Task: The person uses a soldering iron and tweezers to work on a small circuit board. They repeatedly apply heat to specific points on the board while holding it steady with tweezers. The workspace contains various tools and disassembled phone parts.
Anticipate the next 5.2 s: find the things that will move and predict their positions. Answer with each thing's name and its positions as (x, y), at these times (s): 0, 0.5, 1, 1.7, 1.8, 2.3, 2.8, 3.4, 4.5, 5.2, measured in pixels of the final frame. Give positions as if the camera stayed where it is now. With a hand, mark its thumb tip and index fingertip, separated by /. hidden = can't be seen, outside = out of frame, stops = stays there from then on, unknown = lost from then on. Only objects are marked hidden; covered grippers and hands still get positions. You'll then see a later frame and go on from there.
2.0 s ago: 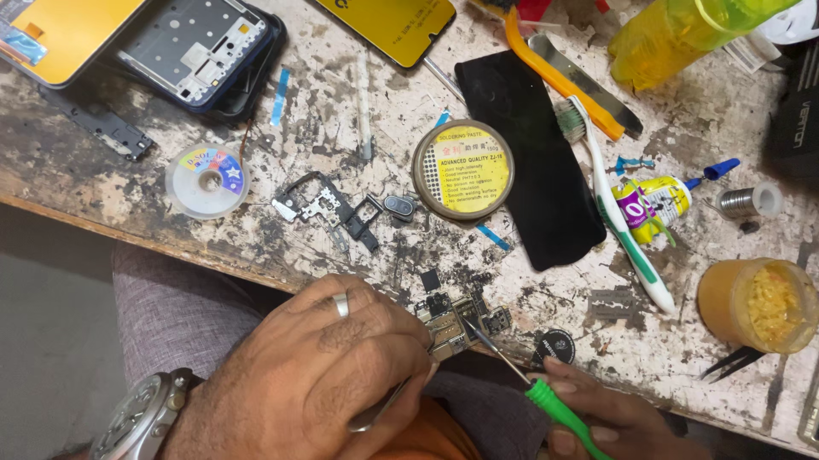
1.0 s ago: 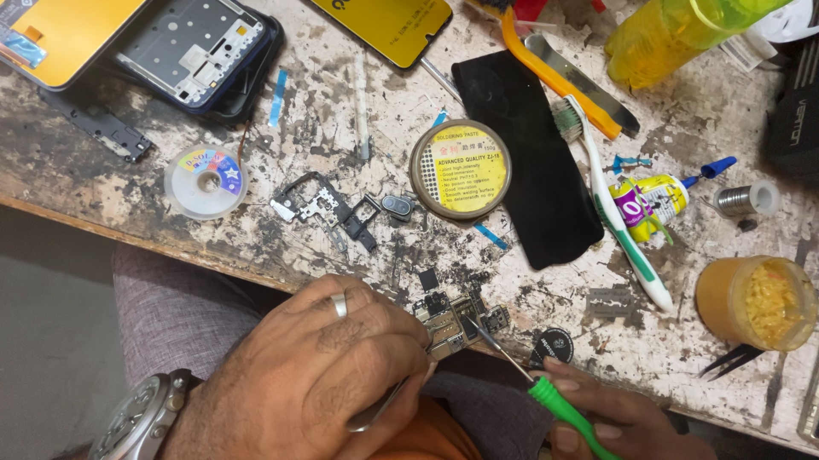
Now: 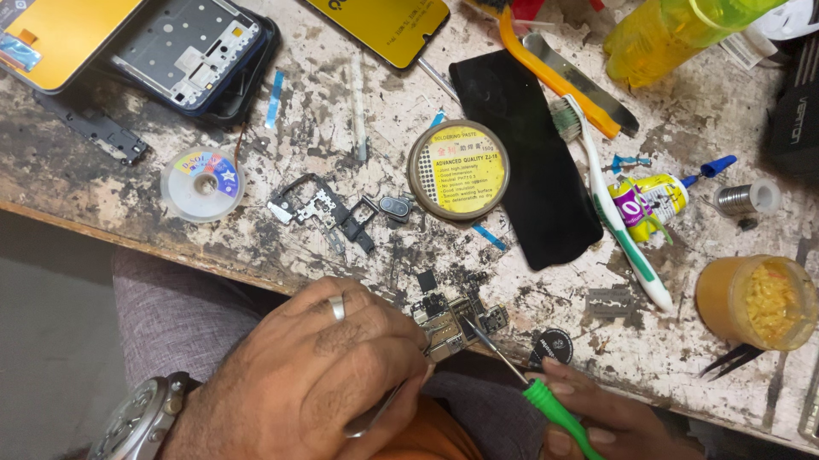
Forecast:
green-handled screwdriver: (544, 400) (545, 401) (545, 403) (547, 400) (549, 400) (546, 400) (542, 399) (543, 396) (579, 387) (565, 382)
silver metal tweezers: (388, 396) (388, 397) (388, 396) (390, 394) (389, 394) (390, 396) (391, 396) (387, 397) (390, 403) (393, 341)
left hand: (427, 383)/(414, 360) (425, 385)/(418, 360) (424, 384)/(417, 360) (419, 382)/(415, 359) (421, 384)/(414, 360) (422, 385)/(417, 359) (425, 385)/(417, 365) (422, 388)/(414, 364) (417, 398)/(405, 388) (423, 348)/(416, 321)
right hand: (569, 446)/(592, 433) (572, 431)/(606, 424) (573, 456)/(582, 437) (564, 416)/(562, 395) (583, 407)/(582, 388) (567, 415)/(590, 404) (557, 405)/(561, 391) (560, 407)/(571, 383) (613, 406)/(643, 396) (588, 389)/(628, 389)

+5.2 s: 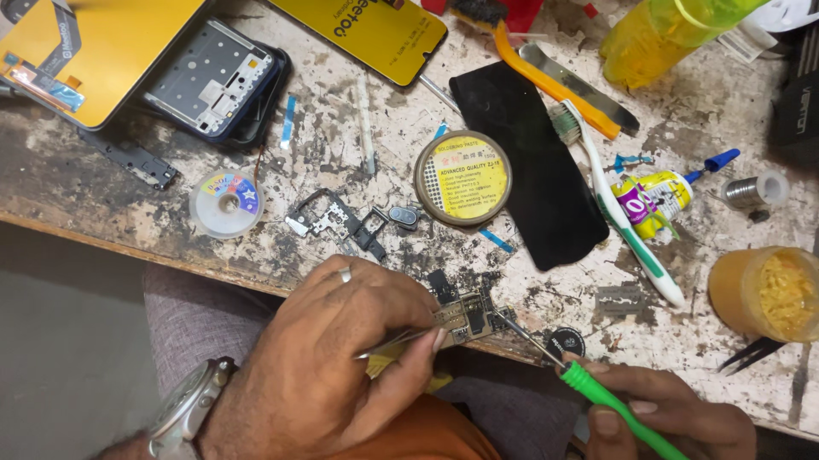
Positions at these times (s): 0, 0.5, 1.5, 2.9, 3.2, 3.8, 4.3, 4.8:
green-handled screwdriver: (584, 383) (584, 386) (561, 391) (558, 385) stops
silver metal tweezers: (402, 339) (408, 346) (406, 356) (400, 349) (398, 349) (395, 345) stops
left hand: (431, 346)/(421, 319) (433, 353)/(430, 326) (434, 356)/(429, 334) (429, 349)/(422, 329) (428, 352)/(418, 329) (428, 347)/(412, 326) stops
right hand: (607, 390)/(649, 390) (605, 400)/(641, 394) (578, 401)/(610, 400) (576, 400)/(604, 393) (580, 394)/(614, 392) (576, 402)/(603, 392) (585, 394)/(619, 389) (576, 390)/(618, 387)

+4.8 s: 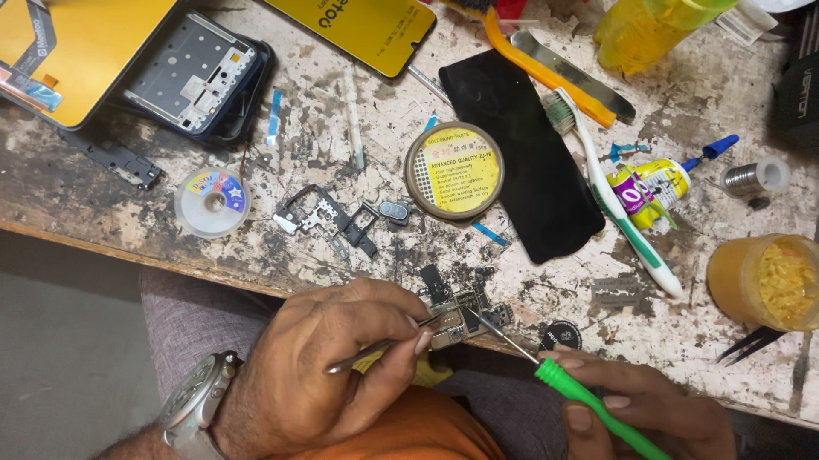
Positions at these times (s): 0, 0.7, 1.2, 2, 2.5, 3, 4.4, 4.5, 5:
silver metal tweezers: (384, 344) (382, 339) (380, 334) (369, 328) (323, 283) (298, 327) (411, 329) (411, 334) (406, 353)
left hand: (418, 343)/(396, 324) (413, 339)/(395, 321) (414, 337)/(392, 318) (403, 331)/(376, 309) (359, 296)/(324, 261) (356, 325)/(319, 296) (434, 342)/(424, 315) (433, 346)/(428, 317) (435, 359)/(431, 332)
right hand: (576, 386)/(619, 383) (581, 384)/(621, 385) (581, 383)/(625, 382) (583, 385)/(628, 382) (594, 383)/(635, 384) (584, 382)/(628, 379) (582, 385)/(630, 381) (582, 385)/(627, 380) (588, 383)/(635, 375)

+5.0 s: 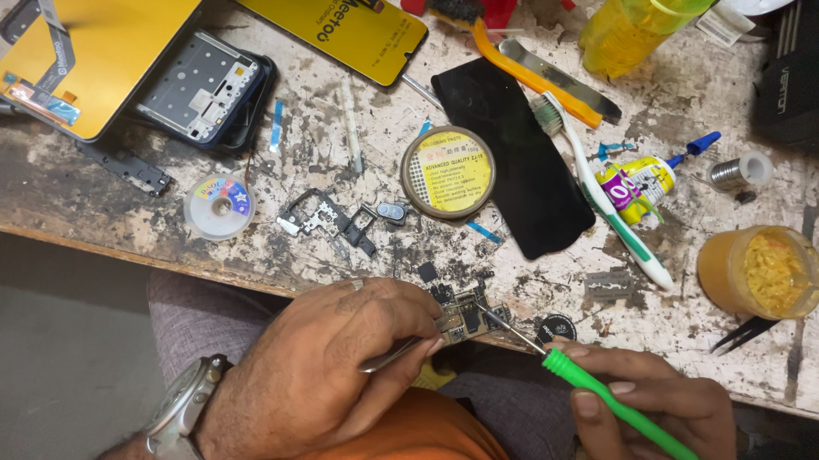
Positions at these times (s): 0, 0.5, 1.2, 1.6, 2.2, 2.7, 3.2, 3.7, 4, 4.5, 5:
silver metal tweezers: (402, 349) (402, 353) (397, 350) (394, 347) (388, 341) (388, 341) (388, 343) (388, 343) (385, 345) (398, 354) (403, 356)
left hand: (431, 355)/(426, 328) (424, 359)/(421, 332) (417, 360)/(417, 335) (419, 356)/(411, 332) (416, 342)/(401, 326) (418, 341)/(404, 325) (419, 341)/(404, 324) (419, 342)/(402, 325) (418, 342)/(404, 326) (422, 358)/(414, 335) (426, 359)/(419, 336)
right hand: (585, 382)/(630, 372) (582, 383)/(626, 378) (576, 388)/(619, 382) (575, 386)/(620, 379) (580, 388)/(626, 384) (576, 389)/(622, 388) (578, 385)/(623, 383) stops

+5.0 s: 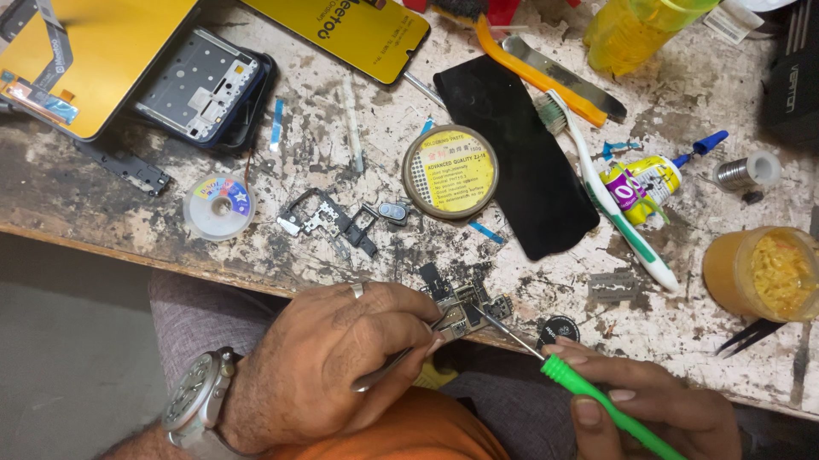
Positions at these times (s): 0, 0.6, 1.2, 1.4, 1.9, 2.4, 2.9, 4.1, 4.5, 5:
left hand: (425, 357)/(418, 334) (424, 352)/(417, 330) (425, 354)/(416, 327) (422, 354)/(415, 328) (418, 354)/(406, 329) (416, 363)/(404, 340) (414, 366)/(408, 338) (420, 360)/(403, 329) stops
right hand: (587, 381)/(628, 378) (577, 381)/(622, 377) (577, 377)/(621, 375) (578, 378)/(623, 374) (585, 389)/(611, 383) (592, 398)/(618, 392) (589, 395)/(623, 395) (582, 395)/(606, 394) (579, 388)/(603, 399) (565, 380)/(571, 377)

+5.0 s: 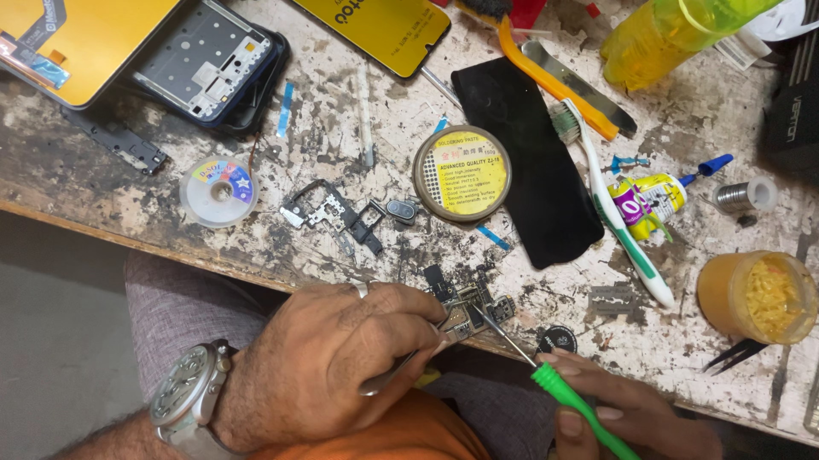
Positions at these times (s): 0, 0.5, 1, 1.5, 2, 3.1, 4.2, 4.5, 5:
green-handled screwdriver: (553, 385) (553, 383) (553, 382) (551, 380) (578, 384) (561, 387) (586, 393) (597, 395) (615, 373)
silver metal tweezers: (406, 359) (404, 358) (403, 358) (400, 357) (394, 364) (388, 361) (304, 352) (343, 378) (362, 342)
small phone circuit board: (462, 310) (463, 310) (464, 311) (464, 310) (463, 315) (452, 325) (453, 321) (458, 332) (468, 329)
left hand: (430, 358)/(422, 333) (428, 357)/(424, 333) (426, 358)/(422, 334) (425, 359)/(421, 336) (422, 366)/(417, 342) (417, 362)/(403, 343) (350, 339)/(309, 322) (369, 383)/(344, 368) (387, 353)/(357, 329)
right hand: (559, 384)/(565, 382) (575, 386)/(587, 398) (579, 393)/(603, 405) (575, 398)/(609, 402) (582, 403)/(600, 390) (575, 396)/(617, 396) (607, 411)/(655, 412) (613, 415)/(648, 414) (647, 386)/(657, 397)

